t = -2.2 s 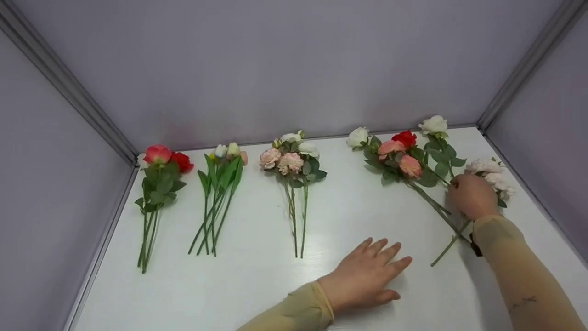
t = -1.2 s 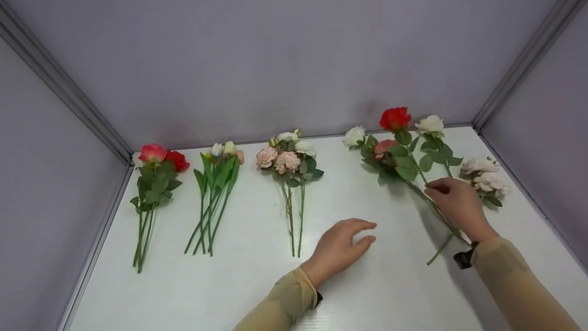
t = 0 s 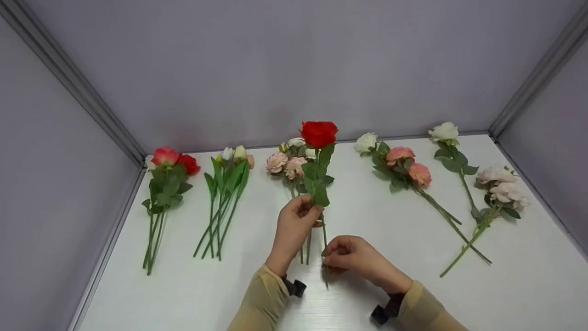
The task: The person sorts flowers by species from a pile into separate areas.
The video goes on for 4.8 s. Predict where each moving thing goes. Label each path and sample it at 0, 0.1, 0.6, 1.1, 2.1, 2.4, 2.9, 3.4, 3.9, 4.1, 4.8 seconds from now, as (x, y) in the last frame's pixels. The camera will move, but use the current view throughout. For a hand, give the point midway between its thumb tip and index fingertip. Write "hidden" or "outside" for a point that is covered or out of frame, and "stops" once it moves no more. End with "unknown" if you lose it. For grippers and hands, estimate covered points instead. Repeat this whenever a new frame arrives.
red rose: (321, 188) (321, 189) (324, 188) (323, 186) (160, 188) (160, 197) (163, 199) (170, 202) (175, 203) stops
left hand: (322, 202) (323, 202) (328, 210) (327, 209) (159, 206) (156, 216) (159, 217) (167, 221) (172, 222) (171, 222) (172, 217)
right hand: (325, 257) (325, 256) (325, 254) (324, 253) (269, 238) (263, 246) unknown

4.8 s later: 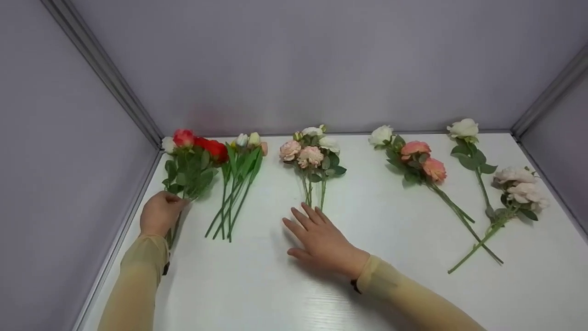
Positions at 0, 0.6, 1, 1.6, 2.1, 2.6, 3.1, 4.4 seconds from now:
white rose: (479, 172) (479, 172) (480, 175) (424, 171) (370, 168) (325, 181) (327, 179) (337, 177)
left hand: (187, 198) (295, 195) (396, 268) (394, 265) (354, 199) (332, 192) (332, 194) (336, 200)
right hand: (292, 230) (420, 183) (491, 203) unknown

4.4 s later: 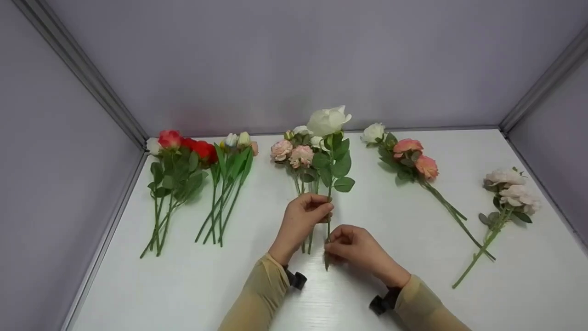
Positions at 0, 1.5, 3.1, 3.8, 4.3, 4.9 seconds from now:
white rose: (331, 178) (173, 187) stops
pale pink peony stem: (502, 217) (502, 217) hidden (505, 195) (396, 166) (356, 167)
left hand: (330, 201) (170, 201) (408, 294) (398, 273) (373, 234) (357, 239)
right hand: (326, 244) (247, 241) unknown

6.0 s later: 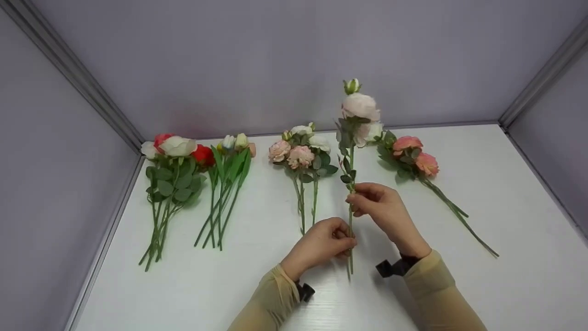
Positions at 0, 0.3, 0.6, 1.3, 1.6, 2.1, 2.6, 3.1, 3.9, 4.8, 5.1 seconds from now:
pale pink peony stem: (352, 165) (357, 166) (360, 166) (358, 166) (348, 169) (315, 167) stops
coral peony stem: (427, 181) (427, 181) (427, 181) (427, 181) (427, 181) (427, 181) (427, 181) (427, 181) (427, 182) (442, 169) (403, 153)
left hand: (355, 238) (355, 238) (357, 235) (355, 231) (346, 235) (318, 239) (293, 223) (335, 231) (408, 247) (397, 239) (375, 222)
right hand: (350, 190) (349, 193) (350, 190) (354, 187) (345, 187) (320, 184) (317, 186) (375, 178) (441, 195) (440, 184) (396, 174)

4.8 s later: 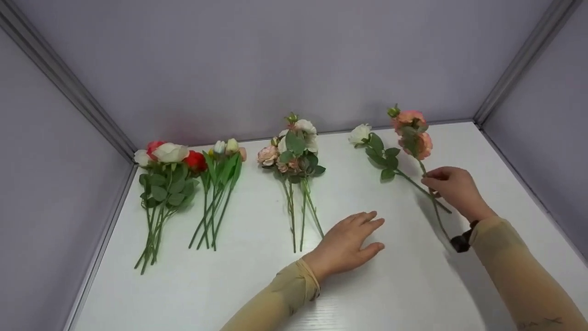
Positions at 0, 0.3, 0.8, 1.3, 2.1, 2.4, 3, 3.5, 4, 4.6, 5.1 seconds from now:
coral peony stem: (420, 163) (382, 148) (351, 152) (340, 161) (331, 166) (339, 161) (339, 161) (337, 161) (341, 163) (325, 177) (326, 178)
left hand: (382, 229) (360, 214) (346, 221) (344, 229) (341, 229) (342, 235) (342, 236) (342, 235) (342, 231) (315, 230) (339, 234)
right hand: (420, 178) (378, 169) (344, 178) (334, 185) (334, 188) (338, 183) (339, 184) (338, 185) (341, 181) (328, 187) (356, 178)

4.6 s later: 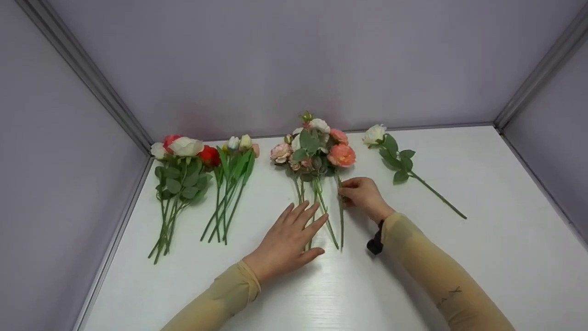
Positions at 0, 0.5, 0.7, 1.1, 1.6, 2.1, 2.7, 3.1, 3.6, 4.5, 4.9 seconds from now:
white rose: (405, 169) (405, 169) (405, 169) (407, 170) (406, 169) (409, 171) (365, 162) (348, 171) (346, 174) (342, 177) (342, 177)
left hand: (326, 229) (350, 234) (366, 234) (403, 237) (410, 238) (401, 227) (350, 221) (344, 237) (344, 240) (342, 234) (341, 232)
right hand: (340, 186) (369, 179) (396, 171) (420, 172) (415, 173) (412, 179) (362, 175) (344, 186) (343, 188) (339, 191) (337, 193)

